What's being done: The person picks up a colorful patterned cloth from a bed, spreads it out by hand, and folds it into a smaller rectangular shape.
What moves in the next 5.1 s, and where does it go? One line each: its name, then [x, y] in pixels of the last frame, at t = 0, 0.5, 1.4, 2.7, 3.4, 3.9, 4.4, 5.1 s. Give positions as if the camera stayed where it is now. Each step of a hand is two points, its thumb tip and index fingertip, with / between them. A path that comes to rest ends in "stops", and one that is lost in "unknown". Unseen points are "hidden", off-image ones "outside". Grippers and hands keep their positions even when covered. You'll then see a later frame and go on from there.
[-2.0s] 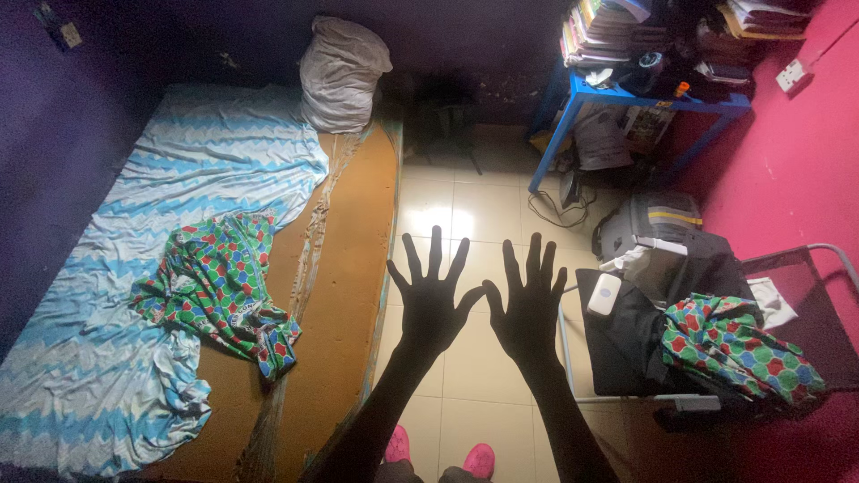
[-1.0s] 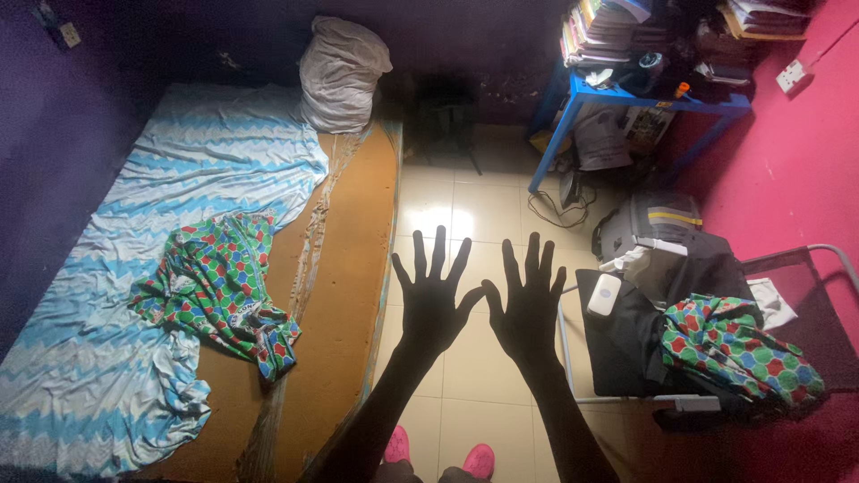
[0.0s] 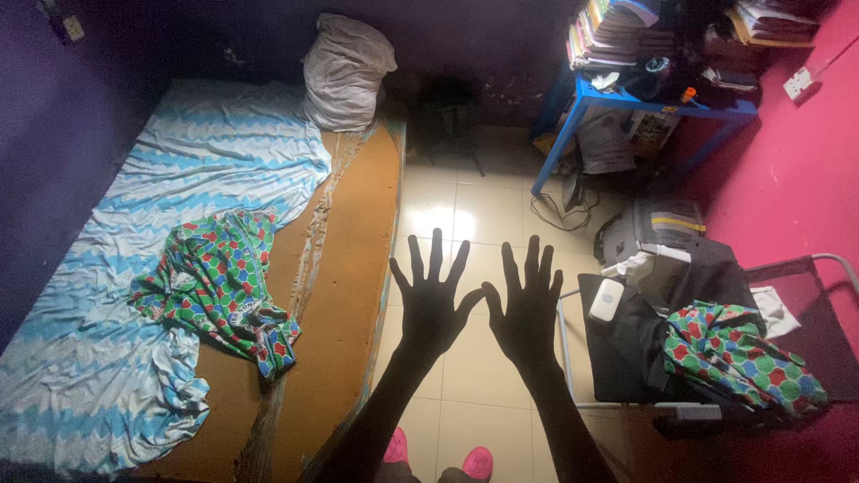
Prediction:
left hand: [487, 290]/[463, 239] [478, 284]/[454, 235] [423, 264]/[413, 210] [427, 222]/[411, 177] [371, 190]/[347, 149] [326, 175]/[300, 140] [306, 162]/[272, 132] [286, 172]/[243, 154]
right hand: [485, 284]/[510, 244] [479, 280]/[501, 240] [450, 253]/[467, 219] [463, 194]/[469, 161] [391, 161]/[393, 128] [336, 145]/[334, 110] [311, 132]/[302, 102] [281, 136]/[258, 108]

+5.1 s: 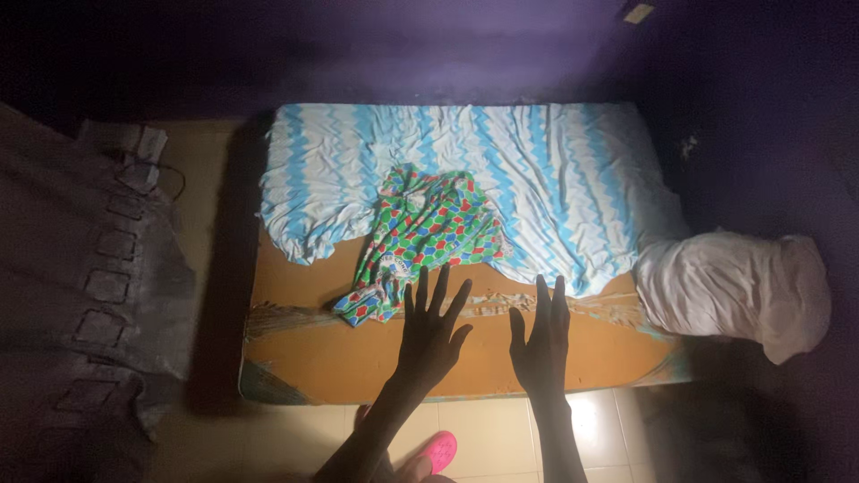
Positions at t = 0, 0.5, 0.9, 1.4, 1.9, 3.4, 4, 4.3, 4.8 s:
left hand: [469, 328]/[468, 280] [434, 295]/[431, 249] [411, 275]/[408, 230] [407, 266]/[402, 225] [402, 290]/[399, 264] [437, 275]/[437, 273] [461, 291]/[462, 283] [438, 265]/[437, 265] [445, 267]/[437, 255]
right hand: [515, 311]/[542, 278] [471, 286]/[495, 251] [445, 262]/[469, 228] [464, 251]/[476, 223] [482, 265]/[493, 243] [463, 267]/[468, 260] [466, 245]/[459, 247] [470, 235]/[474, 224] [493, 197]/[482, 204]

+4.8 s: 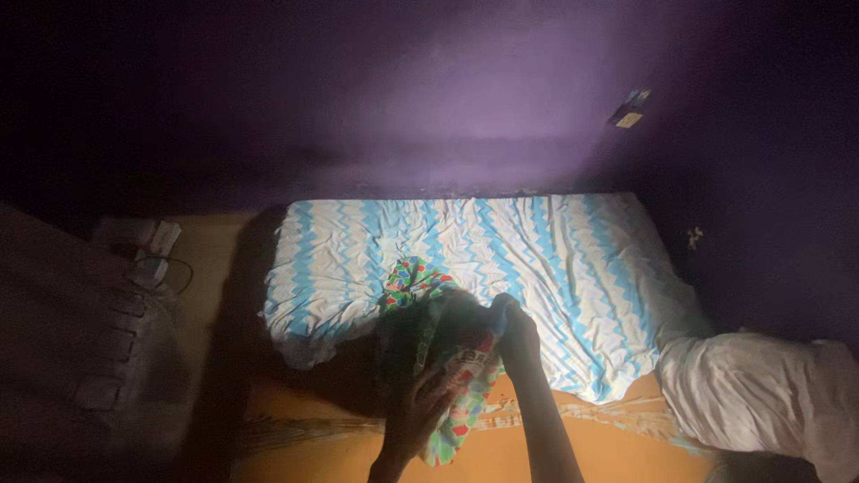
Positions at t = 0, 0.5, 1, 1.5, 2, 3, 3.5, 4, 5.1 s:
green cloth with red and blue hexagon pattern: [436, 349] [430, 372] [424, 381] [423, 343] [427, 347] [434, 345] [417, 378] stops
left hand: [453, 393]/[444, 375] [440, 352]/[442, 329] [431, 323]/[426, 313] [385, 267]/[403, 265] [486, 319]/[486, 298] [394, 283]/[407, 284] [435, 303]/[439, 292] [462, 308]/[450, 286] [425, 322]/[428, 324]
right hand: [504, 306]/[492, 312] [457, 333]/[451, 336] [457, 329]/[461, 347] [463, 364]/[464, 356] [425, 389]/[437, 340] [468, 343]/[483, 302] [480, 388]/[487, 360] [465, 319]/[452, 306] [471, 348]/[471, 329]

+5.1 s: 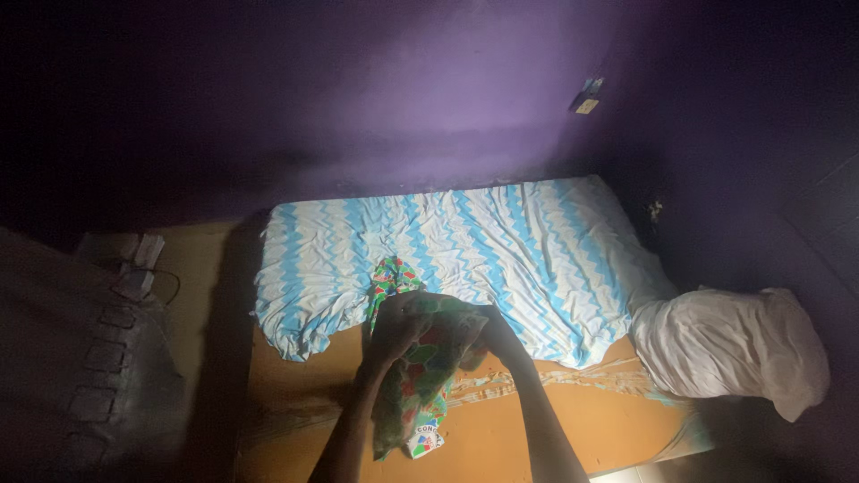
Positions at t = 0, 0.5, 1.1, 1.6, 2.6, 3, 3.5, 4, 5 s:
green cloth with red and blue hexagon pattern: [423, 360] [423, 370] [450, 357] [438, 357] [436, 370] [441, 377] [439, 378] [445, 372] [442, 371]
left hand: [430, 302]/[432, 304] [442, 314]/[444, 300] [445, 343]/[443, 347] [426, 314]/[436, 317] [456, 318]/[455, 324] [459, 325]/[456, 327] [453, 307]/[451, 320] [425, 323]/[431, 320] [426, 328]/[429, 325]
right hand: [471, 327]/[469, 310] [466, 330]/[459, 317] [479, 307]/[478, 291] [486, 308]/[482, 301] [475, 326]/[464, 318] [483, 305]/[482, 307] [472, 329]/[462, 320] [498, 304]/[493, 308] [508, 284]/[501, 283]

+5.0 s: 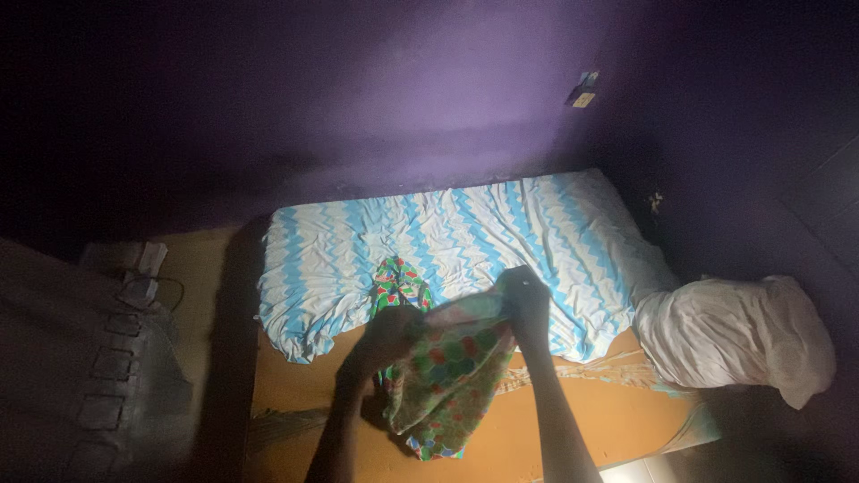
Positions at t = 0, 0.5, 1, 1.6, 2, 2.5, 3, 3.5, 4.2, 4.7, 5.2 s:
green cloth with red and blue hexagon pattern: [446, 369] [444, 363] [435, 376] [436, 367] [432, 362] [430, 372] [459, 384] [510, 394] [510, 385] [563, 380] [576, 409]
left hand: [429, 327]/[431, 324] [386, 307]/[389, 302] [445, 297]/[452, 281] [441, 322]/[445, 318] [427, 312]/[429, 314] [457, 300]/[459, 304] [502, 328]/[509, 325] [554, 317]/[558, 318] [612, 341]/[616, 329] [585, 289]/[583, 300] [680, 367]/[685, 337]
right hand: [509, 281]/[502, 280] [512, 289]/[510, 290] [467, 296]/[463, 293] [501, 284]/[494, 274] [494, 305]/[490, 297] [475, 315]/[470, 301] [516, 338]/[520, 328] [591, 327]/[614, 316] [604, 354]/[605, 343] [704, 355]/[702, 347] [672, 353]/[669, 341]

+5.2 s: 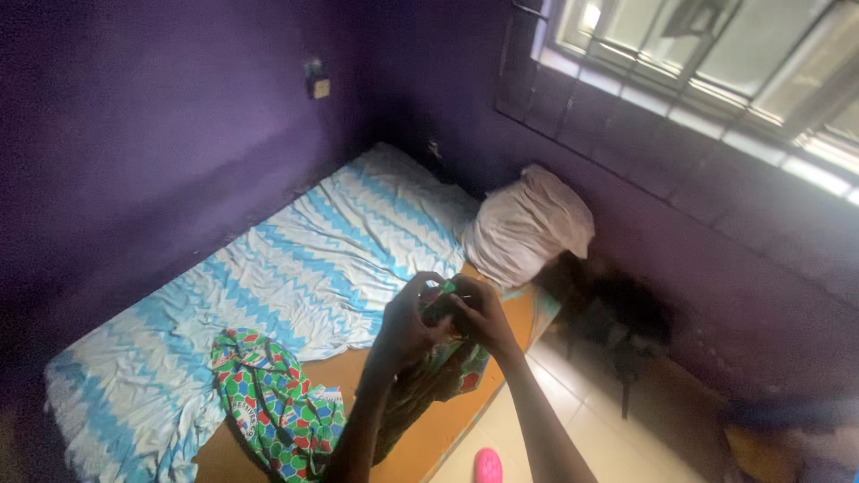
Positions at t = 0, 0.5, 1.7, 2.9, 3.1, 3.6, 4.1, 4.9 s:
green cloth with red and blue hexagon pattern: [396, 402] [431, 370] [436, 375] [456, 398] [474, 418] [481, 428] [482, 423] [482, 408]
left hand: [447, 314]/[439, 287] [426, 307]/[414, 288] [456, 303]/[455, 299] [461, 308]/[468, 316] [497, 299]/[498, 289] [499, 303]/[498, 284] [497, 305]/[501, 293] [481, 293]/[484, 283]
right hand: [447, 300]/[443, 290] [463, 270]/[455, 271] [510, 288]/[521, 267] [565, 282]/[564, 279] [556, 275]/[556, 267] [530, 289]/[520, 274] [526, 284]/[524, 273] [505, 294]/[510, 286]

